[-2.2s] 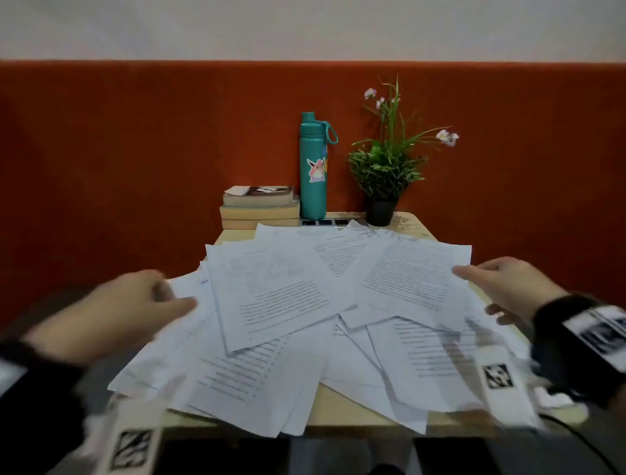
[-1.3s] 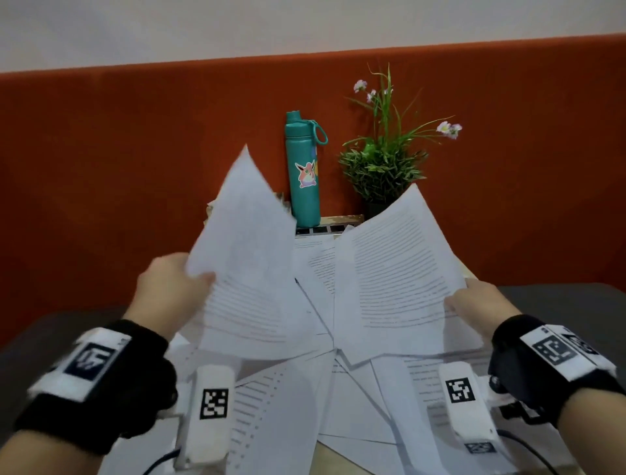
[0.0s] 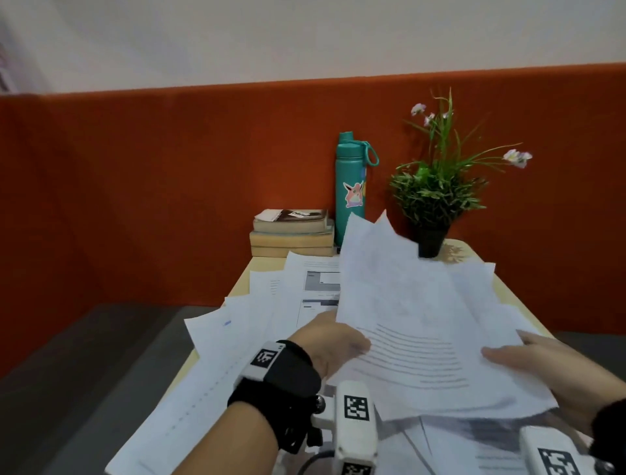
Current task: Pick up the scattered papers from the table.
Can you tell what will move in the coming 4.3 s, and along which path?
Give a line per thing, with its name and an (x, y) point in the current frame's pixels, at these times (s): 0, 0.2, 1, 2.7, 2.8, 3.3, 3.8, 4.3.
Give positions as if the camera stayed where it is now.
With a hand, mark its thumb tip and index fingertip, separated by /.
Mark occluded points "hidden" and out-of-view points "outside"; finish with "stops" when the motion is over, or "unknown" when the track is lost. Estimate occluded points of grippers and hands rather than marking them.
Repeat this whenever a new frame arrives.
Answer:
stack of printed papers: (440, 328) (439, 333) (524, 291) (511, 351) (514, 353) (497, 326) (434, 298) (482, 261)
sheet with faint diagram and text: (411, 323) (424, 327) (503, 291) (495, 352) (499, 354) (484, 325) hidden hidden
sheets of dense text: hidden hidden (386, 331) (391, 320) (387, 312) (305, 180) (424, 302) (476, 266)
left hand: (369, 350)/(371, 333) (372, 351)/(378, 337) (358, 287)/(344, 298) (368, 310)/(354, 293) (353, 303)/(342, 290) (272, 188)/(282, 173) (366, 285)/(366, 279) (370, 264)/(359, 272)
right hand: (481, 358)/(472, 351) (454, 346)/(455, 342) (555, 348)/(544, 345) (582, 388)/(584, 392) (584, 387)/(584, 390) (558, 350)/(544, 336) (498, 304)/(486, 280) (518, 301)/(510, 280)

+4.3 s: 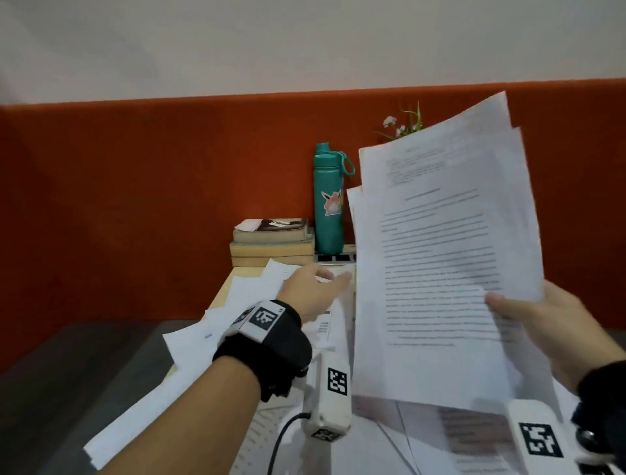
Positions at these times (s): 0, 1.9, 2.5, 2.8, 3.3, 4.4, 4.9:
stack of printed papers: (450, 264) (435, 294) (427, 293) (426, 272) (365, 260) (401, 255) (410, 267)
sheets of dense text: (445, 269) (430, 299) (422, 298) (421, 277) hidden hidden hidden
sheets with gray screenshots: hidden (289, 335) (295, 323) (259, 196) (360, 266) (395, 260) (404, 268)
sheets with printed list: (262, 458) (262, 458) (262, 458) (262, 458) hidden (244, 409) (244, 253)
left hand: (348, 271)/(337, 279) (240, 358)/(225, 336) (258, 314)/(253, 314) (211, 203)/(214, 196) (325, 276)/(306, 271) (203, 365)/(188, 349) (203, 250)/(209, 239)
right hand: (484, 301)/(477, 281) (459, 320)/(462, 309) (461, 316)/(455, 298) (458, 294)/(455, 272) (419, 278)/(403, 263) (429, 278)/(428, 266) (430, 292)/(422, 272)

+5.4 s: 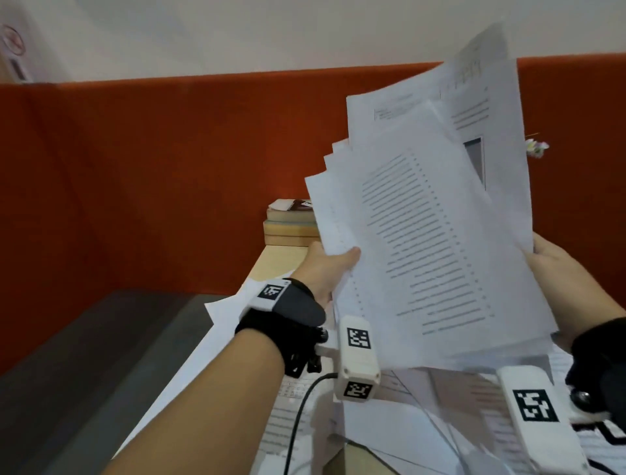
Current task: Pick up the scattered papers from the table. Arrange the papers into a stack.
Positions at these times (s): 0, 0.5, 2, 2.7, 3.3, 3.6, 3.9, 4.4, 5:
stack of printed papers: (435, 230) (447, 234) (443, 249) (445, 246) (422, 270) (445, 266) (438, 267) (442, 269) (396, 270)
sheets with printed list: (425, 245) (438, 258) (438, 273) (430, 266) hidden hidden hidden hidden hidden
sheets with tables and text: (289, 416) (289, 416) (328, 340) (296, 142) (411, 277) (433, 286) (423, 287) (430, 284) hidden
sheet with blue-striped figures: hidden hidden hidden (291, 358) (297, 351) (300, 348) (295, 344) (283, 192) (386, 283)
left hand: (357, 252)/(349, 246) (349, 247)/(319, 243) (288, 327)/(273, 320) (257, 150)/(261, 142) (353, 260)/(358, 246) (273, 310)/(240, 324) (266, 333)/(240, 302) (253, 178)/(245, 174) (327, 260)/(316, 248)
right hand: (484, 233)/(467, 239) (488, 264)/(485, 240) (471, 275)/(464, 247) (469, 277)/(465, 240) (483, 247)/(455, 249) (478, 295)/(474, 264) (468, 297)/(463, 275) (471, 294)/(470, 273) (461, 257)/(438, 261)

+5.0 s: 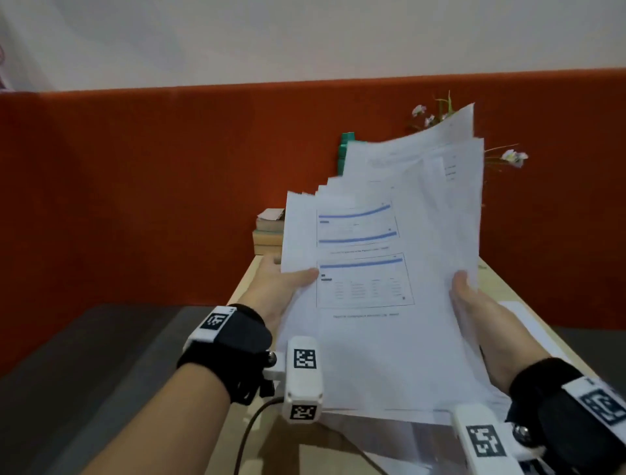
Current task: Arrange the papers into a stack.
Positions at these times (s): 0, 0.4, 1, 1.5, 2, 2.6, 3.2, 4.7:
stack of printed papers: (386, 279) (299, 314) (273, 330) stops
sheet with blue-striped figures: (377, 294) (301, 325) (266, 343) (267, 342) (272, 339) (271, 342) (274, 341) (276, 344)
text sheets with black header line: (421, 446) (421, 446) (474, 389) (458, 364) (430, 381) (426, 379) (429, 375) (434, 375)
left hand: (317, 271)/(306, 259) (267, 321)/(273, 298) (238, 341)/(249, 326) (242, 343)/(251, 320) (239, 342)/(250, 321) (240, 345)/(250, 324) stops
right hand: (449, 266)/(427, 269) (436, 288)/(437, 300) (514, 354)/(548, 353) (524, 284)/(527, 299) (420, 336)/(458, 317) (417, 344)/(455, 343) (432, 340)/(460, 327) (445, 350)/(464, 336)

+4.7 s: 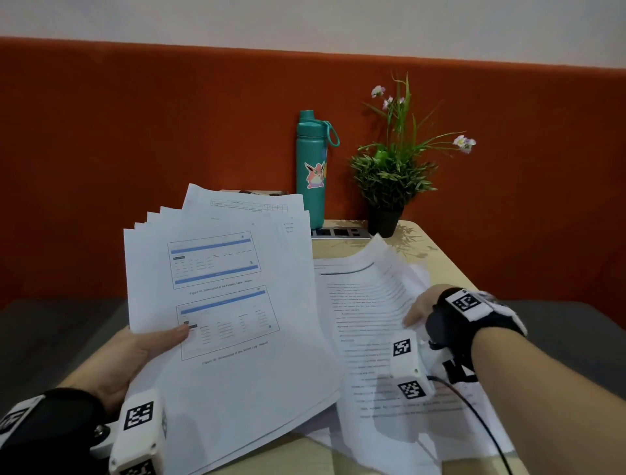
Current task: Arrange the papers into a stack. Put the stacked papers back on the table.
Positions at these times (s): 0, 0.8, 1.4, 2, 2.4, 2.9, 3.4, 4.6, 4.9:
stack of printed papers: (230, 323) (262, 303) (321, 323) (317, 178) (327, 191) (327, 217) (331, 223) (317, 205) (330, 229)
sheet with blue-striped figures: (230, 333) (257, 308) hidden hidden hidden hidden hidden hidden hidden
text sheets with black header line: (391, 353) (419, 135) (326, 322) (312, 183) hidden hidden hidden hidden hidden
left hand: (190, 337)/(203, 316) (233, 305)/(231, 283) (291, 320)/(285, 302) (269, 158)/(247, 136) (291, 136)/(269, 113) (283, 159)/(237, 126) (331, 71)/outside (213, 140)/(213, 119) (230, 180)/(215, 163)
right hand: (400, 328)/(417, 313) (469, 106)/(476, 91) (360, 307)/(366, 296) (370, 152)/(373, 146) (374, 106)/(384, 117) (379, 147)/(403, 141) (368, 189)/(374, 180) (412, 188)/(420, 180) (406, 202)/(417, 192)

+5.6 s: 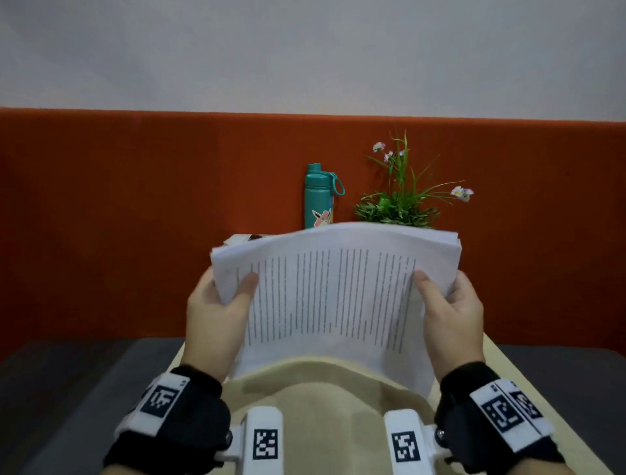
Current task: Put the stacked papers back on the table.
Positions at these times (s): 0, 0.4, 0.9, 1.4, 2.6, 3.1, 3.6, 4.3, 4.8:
stack of printed papers: (335, 297) (328, 306) (333, 310) (324, 287) (340, 276) (335, 280) (329, 277) (225, 430) (230, 441)
left hand: (254, 274)/(251, 269) (255, 292)/(245, 281) (254, 296)/(255, 287) (278, 226)/(279, 229) (272, 254)/(271, 237) (273, 283)/(272, 271) (246, 324)/(248, 306) (125, 451)/(155, 424) (136, 457)/(138, 452)
right hand: (421, 271)/(420, 270) (405, 283)/(406, 281) (408, 291)/(410, 284) (363, 255)/(390, 201) (406, 250)/(399, 252) (384, 279)/(374, 276) (395, 315)/(388, 300) (299, 426)/(303, 379) (302, 439)/(301, 401)

